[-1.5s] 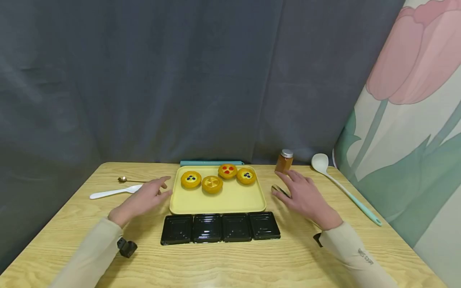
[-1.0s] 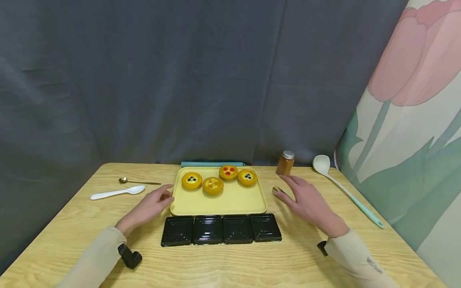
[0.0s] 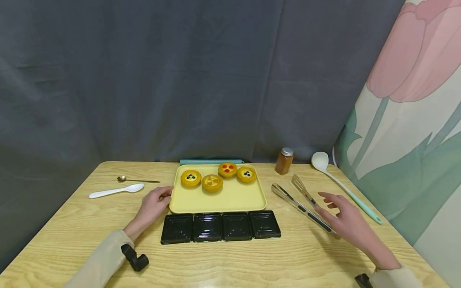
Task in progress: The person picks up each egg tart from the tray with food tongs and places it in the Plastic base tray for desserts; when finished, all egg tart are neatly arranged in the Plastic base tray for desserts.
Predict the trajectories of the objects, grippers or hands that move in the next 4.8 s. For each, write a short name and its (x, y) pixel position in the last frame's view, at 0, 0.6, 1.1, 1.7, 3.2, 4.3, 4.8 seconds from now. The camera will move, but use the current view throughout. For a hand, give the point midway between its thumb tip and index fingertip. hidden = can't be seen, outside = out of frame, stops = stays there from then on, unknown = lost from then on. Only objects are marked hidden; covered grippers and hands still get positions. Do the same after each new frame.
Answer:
metal food tongs: (305, 202) (305, 202) (305, 202) (304, 201) (294, 191) (265, 180) (261, 179)
right hand: (322, 201) (331, 211) (323, 207) (312, 202) (306, 197) (280, 185) (276, 183)

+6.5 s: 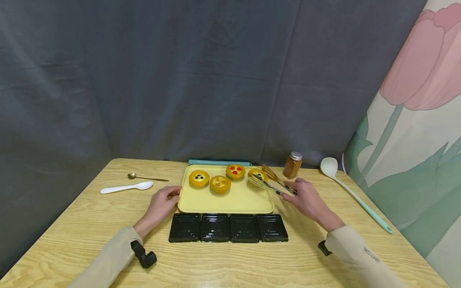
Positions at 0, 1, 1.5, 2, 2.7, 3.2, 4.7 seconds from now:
metal food tongs: (274, 183) (290, 209) (295, 222) (298, 230) (298, 231) (292, 216) (260, 182)
egg tart with blueberries: (258, 178) (269, 198) (271, 210) (273, 219) stops
right hand: (288, 188) (306, 216) (311, 229) (315, 240) (314, 239) (309, 224) (276, 188)

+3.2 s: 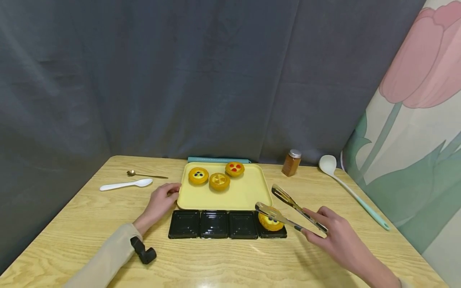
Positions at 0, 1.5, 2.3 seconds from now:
metal food tongs: (290, 213) (259, 179) (252, 174)
right hand: (307, 221) (275, 185) (267, 178)

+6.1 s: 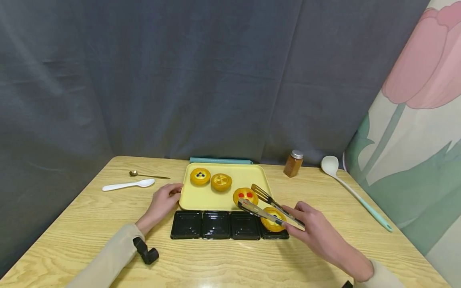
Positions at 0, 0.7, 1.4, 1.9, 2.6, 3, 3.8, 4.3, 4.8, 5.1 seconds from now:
metal food tongs: (269, 209) (270, 225) (269, 227) (271, 222) (264, 204) (254, 192) (244, 185) (239, 183) stops
egg tart with red berries: (246, 198) (244, 214) (244, 218) stops
right hand: (287, 216) (288, 231) (286, 233) (288, 229) (280, 212) (271, 202) (258, 193) (253, 189) stops

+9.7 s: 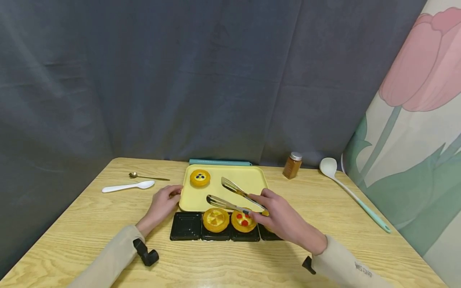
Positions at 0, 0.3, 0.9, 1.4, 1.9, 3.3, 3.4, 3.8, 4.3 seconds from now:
metal food tongs: (236, 198) (233, 190) (225, 183) (219, 180) (216, 178) (213, 178) (214, 178) (212, 180) (214, 189)
right hand: (254, 205) (251, 198) (241, 191) (234, 186) (230, 183) (227, 184) (227, 184) (228, 187) (232, 195)

